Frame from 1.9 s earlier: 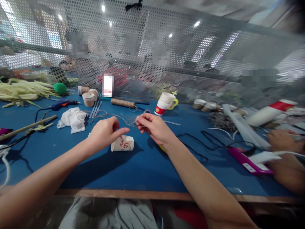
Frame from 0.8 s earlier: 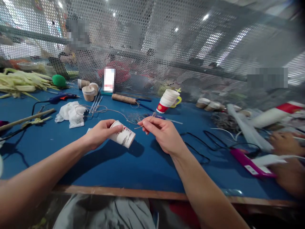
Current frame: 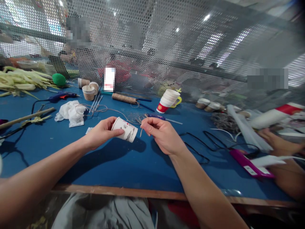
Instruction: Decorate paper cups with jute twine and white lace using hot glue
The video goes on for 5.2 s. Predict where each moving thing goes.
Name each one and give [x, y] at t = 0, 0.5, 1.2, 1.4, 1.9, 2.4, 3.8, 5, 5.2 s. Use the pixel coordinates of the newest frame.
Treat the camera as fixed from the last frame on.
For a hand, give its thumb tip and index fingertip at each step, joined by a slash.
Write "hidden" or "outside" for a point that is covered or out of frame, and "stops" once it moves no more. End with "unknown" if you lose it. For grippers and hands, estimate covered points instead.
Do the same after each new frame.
white paper cup with red print: [125, 130] [125, 131] [125, 131] [124, 130] [119, 129] [121, 130] [121, 129] [121, 126] [121, 126]
left hand: [126, 132]/[124, 125] [127, 132]/[124, 125] [127, 132]/[125, 125] [127, 132]/[124, 125] [122, 128]/[119, 125] [120, 129]/[121, 128] [125, 136]/[120, 131] [120, 130]/[121, 132] [120, 130]/[120, 132]
right hand: [140, 125]/[142, 128] [137, 125]/[139, 128] [137, 127]/[139, 130] [136, 127]/[137, 129] [130, 126]/[131, 127] [129, 127]/[132, 129] [130, 128]/[131, 128] [126, 130]/[131, 134] [126, 129]/[131, 133]

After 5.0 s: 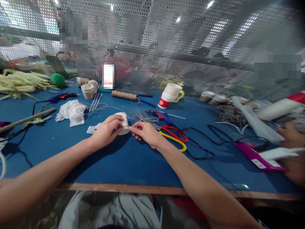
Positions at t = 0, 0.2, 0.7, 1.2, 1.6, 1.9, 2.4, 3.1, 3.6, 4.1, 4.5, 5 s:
loose strand of jute twine: [142, 116] [142, 116] [141, 116] [142, 116] [142, 116] [142, 116] [142, 116] [142, 116] [141, 117] [140, 117] [139, 115] [136, 112]
left hand: [121, 127]/[121, 129] [121, 128]/[121, 129] [121, 127]/[121, 130] [121, 127]/[121, 130] [121, 127]/[121, 129] [121, 126]/[121, 129] [121, 126]/[121, 129] [121, 126]/[121, 129] [120, 126]/[121, 124] [118, 116]/[114, 113] [122, 124]/[122, 112] [123, 123]/[122, 114]
right hand: [127, 128]/[132, 131] [127, 127]/[133, 130] [126, 126]/[132, 129] [128, 126]/[132, 130] [129, 126]/[132, 129] [129, 126]/[132, 129] [129, 126]/[132, 130] [130, 123]/[130, 127] [128, 133]/[127, 128] [133, 127]/[131, 123] [137, 116]/[135, 122] [132, 126]/[133, 119]

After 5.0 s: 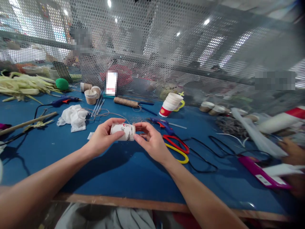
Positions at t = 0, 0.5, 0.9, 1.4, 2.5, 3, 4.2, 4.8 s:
white paper cup with red print: [123, 132] [122, 135] [122, 137] [118, 129] [116, 128] stops
blue hot glue gun with long glue stick: [163, 124] [163, 124] [163, 124] [161, 122] [160, 128] [157, 130] stops
left hand: [125, 132]/[125, 122] [126, 135]/[129, 127] [126, 136]/[128, 129] [121, 127]/[122, 120] [119, 123]/[116, 117] stops
right hand: [134, 135]/[135, 127] [132, 140]/[132, 128] [132, 143]/[132, 130] [159, 121]/[160, 121] [151, 135]/[152, 139] [149, 138]/[155, 144] [148, 139]/[156, 147] [148, 139]/[158, 147]

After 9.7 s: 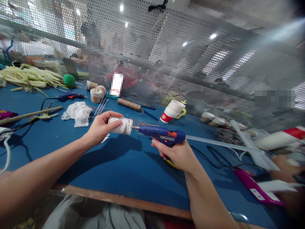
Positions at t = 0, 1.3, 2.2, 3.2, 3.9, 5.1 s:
white paper cup with red print: [121, 126] [121, 127] [131, 134] [129, 142] [126, 138] [121, 130]
blue hot glue gun with long glue stick: [163, 135] [164, 133] [166, 126] [159, 130] [162, 129] [163, 138]
left hand: [122, 122]/[121, 118] [123, 121]/[121, 118] [131, 139]/[131, 128] [133, 148]/[141, 135] [130, 144]/[133, 134] [128, 133]/[128, 124]
right hand: [152, 141]/[155, 148] [152, 140]/[153, 146] [157, 127]/[153, 128] [149, 133]/[145, 132] [151, 133]/[148, 133] [154, 144]/[161, 153]

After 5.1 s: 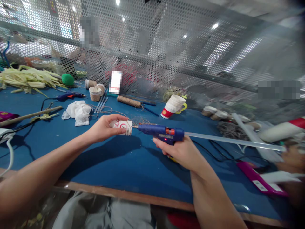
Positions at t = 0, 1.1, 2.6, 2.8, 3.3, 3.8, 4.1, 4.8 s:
blue hot glue gun with long glue stick: [163, 134] [162, 135] [166, 132] [166, 133] [166, 132] [168, 130] [171, 131] [169, 132]
right hand: [153, 140]/[161, 148] [153, 142]/[162, 149] [155, 139]/[158, 146] [155, 140]/[159, 147] [155, 139]/[159, 146] [156, 137]/[158, 142] [159, 137]/[162, 142] [157, 138]/[163, 145]

